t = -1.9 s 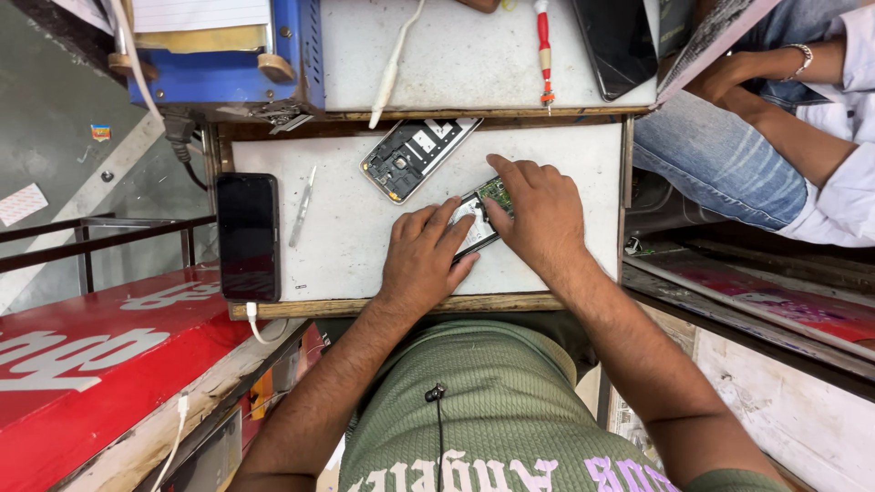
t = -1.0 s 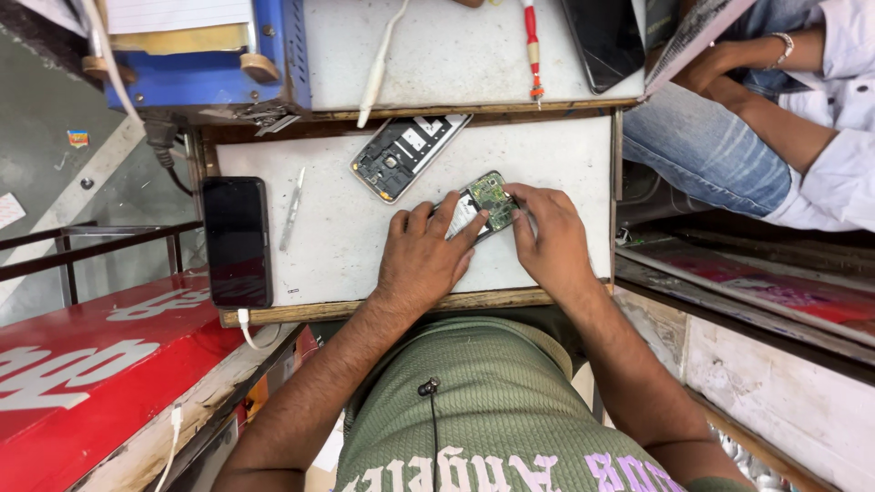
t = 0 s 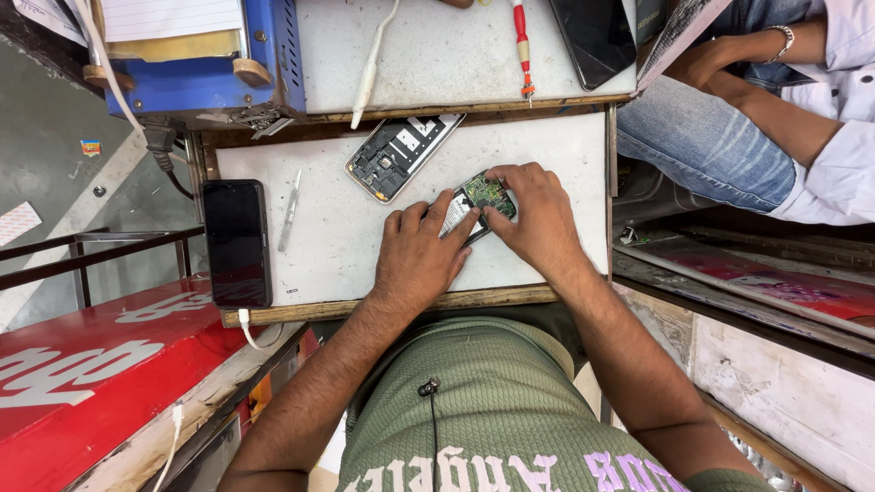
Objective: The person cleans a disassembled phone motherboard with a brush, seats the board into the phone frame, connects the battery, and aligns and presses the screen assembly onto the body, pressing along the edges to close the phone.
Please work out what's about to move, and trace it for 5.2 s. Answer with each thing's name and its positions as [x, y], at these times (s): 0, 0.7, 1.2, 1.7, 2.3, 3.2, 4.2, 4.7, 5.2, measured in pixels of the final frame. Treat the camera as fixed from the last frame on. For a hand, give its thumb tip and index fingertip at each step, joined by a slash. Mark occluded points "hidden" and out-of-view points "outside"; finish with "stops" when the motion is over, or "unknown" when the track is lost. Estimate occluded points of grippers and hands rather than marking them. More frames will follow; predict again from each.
opened phone with green motherboard and battery: [461, 215] [463, 213] [465, 209] [456, 214] [449, 220] [504, 213] stops
small black speaker cover: hidden hidden hidden hidden [387, 164] [408, 214] [448, 203] stops
left hand: [466, 253]/[474, 213] [474, 248]/[473, 198] [477, 242]/[476, 197] [399, 140]/[385, 135] [377, 176]/[378, 168] [406, 238]/[400, 226] [447, 219]/[448, 177] stops
right hand: [488, 214]/[492, 178] [491, 211]/[492, 169] [509, 198]/[508, 162] [553, 169]/[533, 153] [475, 250]/[455, 204] [457, 258]/[450, 218] [464, 243]/[463, 215] [467, 239]/[463, 216] [467, 249]/[463, 220]

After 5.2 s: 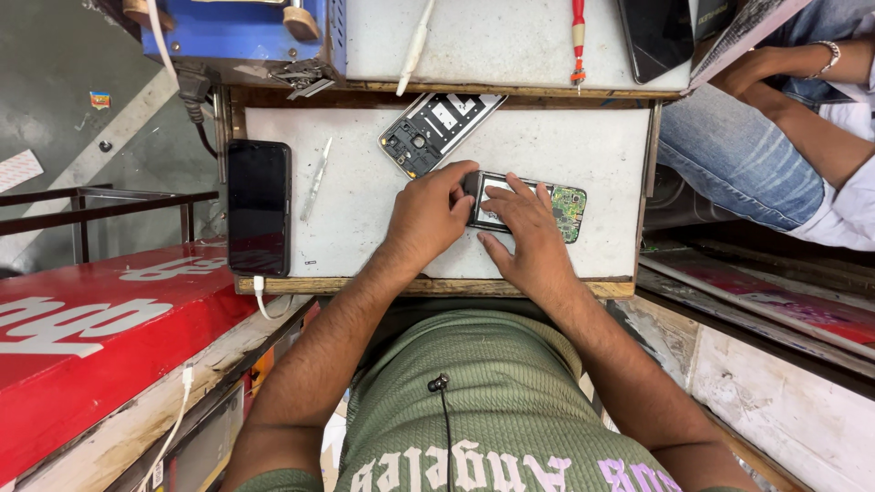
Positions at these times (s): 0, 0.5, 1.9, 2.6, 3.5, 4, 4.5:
left hand: [469, 204]/[474, 167] [470, 202]/[474, 171] [471, 203]/[474, 171] [478, 199]/[475, 170] [477, 180]/[468, 182] [474, 195]/[468, 183] [462, 247]/[471, 217]
right hand: [484, 240]/[484, 209] [482, 239]/[486, 219] [484, 236]/[486, 225] [486, 237]/[487, 227] [485, 246]/[483, 218] [502, 230]/[484, 207] [491, 208]/[484, 196]

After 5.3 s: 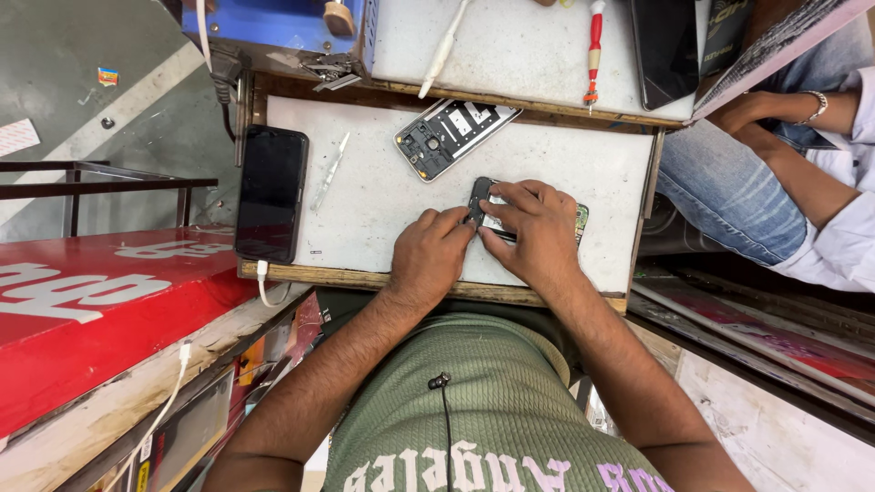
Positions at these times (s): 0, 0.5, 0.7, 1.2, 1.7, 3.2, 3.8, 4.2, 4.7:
opened phone with green motherboard and battery: [528, 213] [529, 217] [530, 218] [530, 226] [528, 232] [478, 232] stops
small black speaker cover: [479, 200] [479, 204] [482, 205] [481, 214] [505, 200] [506, 190] stops
metal tweezers: [330, 174] [330, 174] [330, 174] [330, 174] [330, 174] [460, 208] [470, 176] [464, 184] [463, 181]
left hand: [469, 236]/[469, 225] [469, 241]/[471, 224] [472, 236]/[469, 208] [477, 247]/[468, 221] [485, 217]/[484, 208] [483, 209]/[485, 204] [484, 184]/[488, 187] stops
right hand: [485, 234]/[484, 206] [488, 227]/[480, 180] [488, 227]/[474, 170] [486, 238]/[470, 185] [507, 200]/[497, 171] [509, 201]/[500, 181] [503, 205]/[496, 184] [505, 202]/[498, 187] [507, 201]/[504, 189]

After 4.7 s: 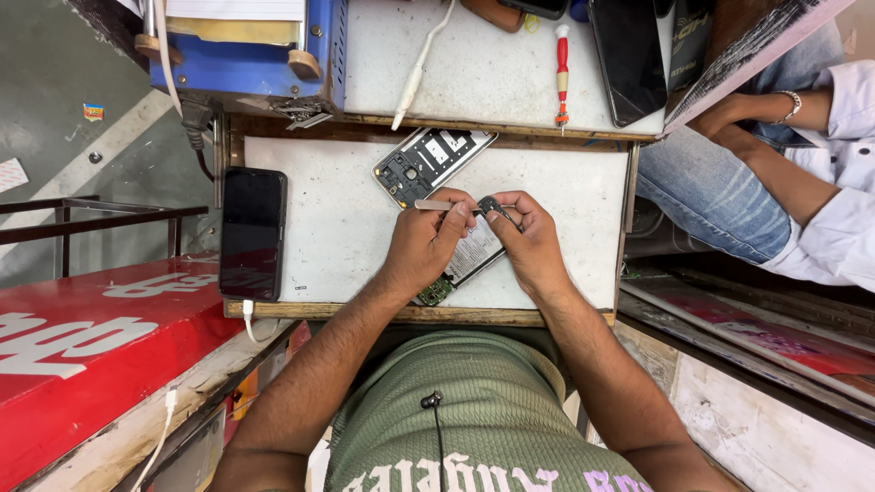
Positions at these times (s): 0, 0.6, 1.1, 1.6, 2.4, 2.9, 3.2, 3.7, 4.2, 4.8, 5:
opened phone with green motherboard and battery: [465, 253] [473, 254] [471, 256] [477, 259] [464, 264] [454, 245] stops
small black speaker cover: [492, 209] [508, 217] [514, 218] [518, 214] [505, 239] [510, 243] [508, 238] [506, 246] stops
metal tweezers: [442, 206] [427, 215] [430, 249] [471, 224] [460, 233] [318, 243] [333, 219] [452, 235] [462, 233] [496, 205] [498, 208]
left hand: [464, 206]/[474, 209] [449, 211]/[466, 202] [459, 241]/[456, 238] [501, 215]/[494, 214] [487, 223]/[483, 222] [332, 226]/[336, 204] [338, 218]/[330, 195] [475, 233]/[478, 220] [479, 232]/[482, 219] [488, 215]/[483, 204] [493, 215]/[482, 214]
right hand: [491, 217]/[488, 204] [501, 219]/[504, 213] [504, 217]/[509, 216] [509, 212]/[513, 211] [496, 228]/[491, 224] [506, 224]/[506, 221] [504, 219]/[501, 218] [500, 220]/[497, 222] stops

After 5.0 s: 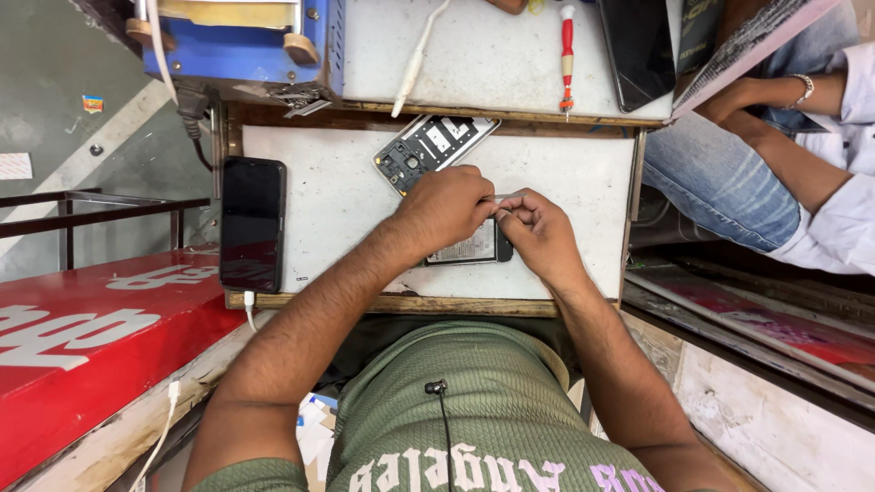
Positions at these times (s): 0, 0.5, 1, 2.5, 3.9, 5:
metal tweezers: [500, 198] [502, 214] [453, 212] [360, 227] [512, 275] [512, 275]
left hand: [496, 206]/[485, 204] [471, 210]/[471, 206] [437, 214]/[434, 212] [386, 218]/[402, 213] [497, 267]/[505, 235] [494, 271]/[505, 235]

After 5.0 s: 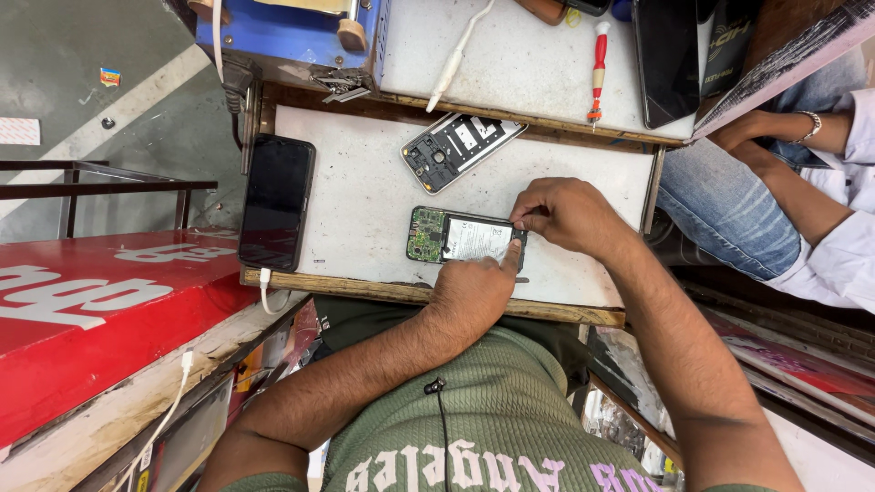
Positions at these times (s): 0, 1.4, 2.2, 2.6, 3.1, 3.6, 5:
right hand: [517, 225]/[516, 220] [502, 227]/[496, 212] [514, 230]/[515, 223] [517, 230]/[525, 215] [502, 225]/[524, 216] [466, 218]/[490, 216] [523, 222]/[544, 220]

